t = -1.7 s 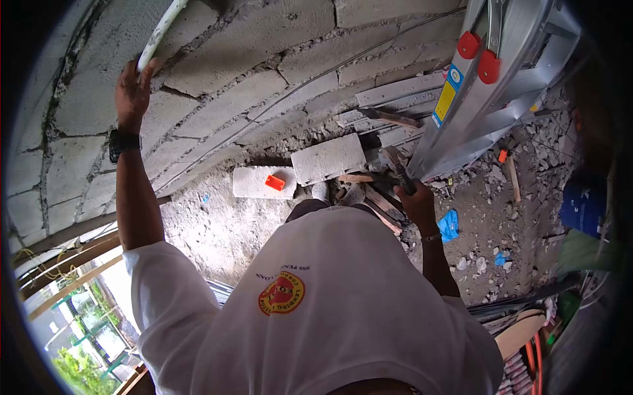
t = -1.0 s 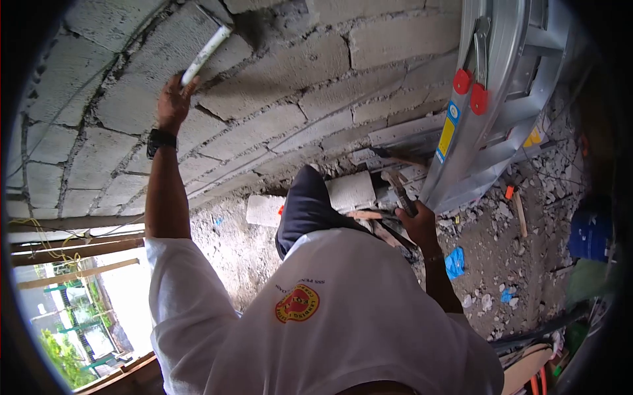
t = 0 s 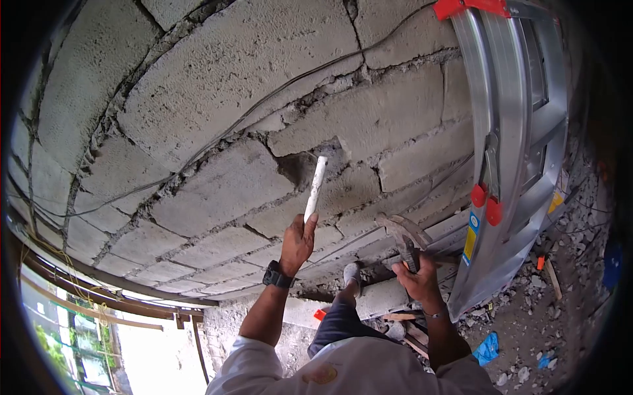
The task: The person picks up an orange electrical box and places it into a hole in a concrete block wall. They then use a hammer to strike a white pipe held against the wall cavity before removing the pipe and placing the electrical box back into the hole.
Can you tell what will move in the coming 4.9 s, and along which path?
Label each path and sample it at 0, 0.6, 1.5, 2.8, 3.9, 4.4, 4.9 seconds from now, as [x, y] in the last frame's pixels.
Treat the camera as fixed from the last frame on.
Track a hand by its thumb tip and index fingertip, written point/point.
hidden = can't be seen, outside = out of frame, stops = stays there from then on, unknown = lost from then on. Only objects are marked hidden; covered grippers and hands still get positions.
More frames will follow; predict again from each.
white pipe with nail: [315, 190] [312, 184] [313, 188] [291, 190] [327, 225] [319, 206] [320, 200]
claw hammer: [408, 247] [393, 219] [403, 190] [308, 210] [395, 223] [396, 226] [390, 222]
left hand: [316, 217]/[308, 227] [314, 212]/[314, 228] [313, 215]/[314, 231] [298, 226]/[309, 241] [322, 249]/[317, 256] [317, 232]/[316, 243] [318, 224]/[315, 235]
right hand: [395, 264]/[405, 267] [377, 235]/[382, 234] [363, 200]/[365, 203] [320, 219]/[323, 207] [387, 239]/[398, 240] [386, 247]/[394, 251] [375, 244]/[386, 246]

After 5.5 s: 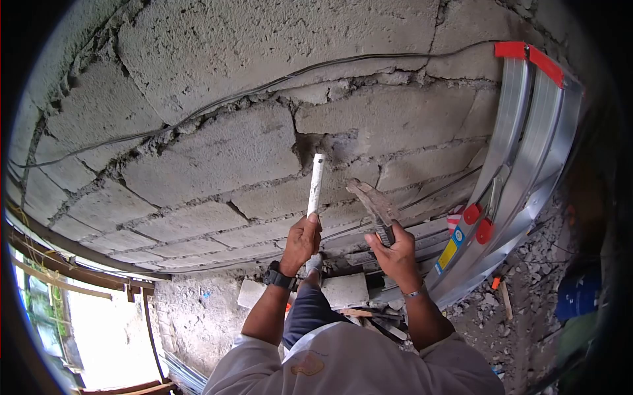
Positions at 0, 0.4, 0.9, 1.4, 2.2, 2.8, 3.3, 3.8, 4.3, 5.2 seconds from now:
white pipe with nail: [315, 188] [313, 197] [309, 188] [324, 192] [325, 185] [325, 179] [313, 219] [354, 292] [348, 333] [237, 299]
claw hammer: [380, 216] [336, 194] [304, 255] [373, 190] [388, 190] [382, 175] [403, 252] [415, 311] [356, 305] [246, 305]
left hand: [314, 215]/[319, 233] [312, 214]/[321, 233] [304, 215]/[316, 227] [319, 218]/[315, 229] [321, 213]/[318, 226] [327, 210]/[328, 230] [314, 246]/[322, 262] [365, 300]/[366, 305] [349, 316]/[360, 326] [247, 311]/[243, 311]
right hand: [367, 236]/[380, 233] [351, 212]/[360, 201] [337, 243]/[337, 231] [363, 207]/[376, 205] [357, 200]/[364, 191] [365, 196]/[374, 199] [397, 269]/[406, 265] [414, 324]/[410, 331] [355, 322]/[360, 322] [274, 332]/[278, 331]

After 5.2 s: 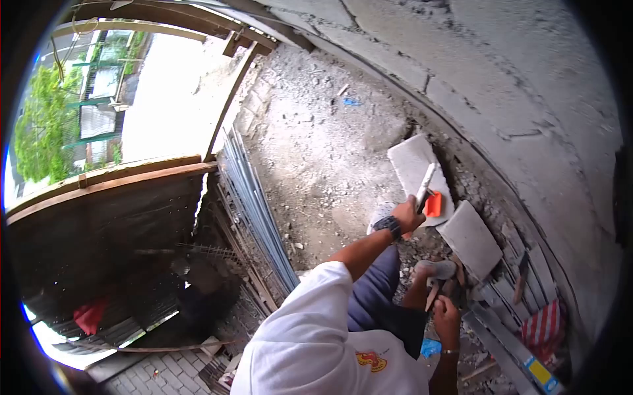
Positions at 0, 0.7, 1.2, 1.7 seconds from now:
white pipe with nail: [424, 186] [420, 171] [424, 179] [424, 179]
claw hammer: [423, 200] [417, 181] [423, 183] [423, 183]
orange electrical box: [433, 204] [433, 204] [435, 203] [449, 226]
left hand: [422, 216]/[412, 204] [414, 191]/[409, 184] [435, 198]/[431, 189] [447, 218]/[447, 213]
right hand: [438, 302]/[439, 298] [435, 308]/[438, 307] [437, 302]/[439, 301] [449, 300]/[453, 296]

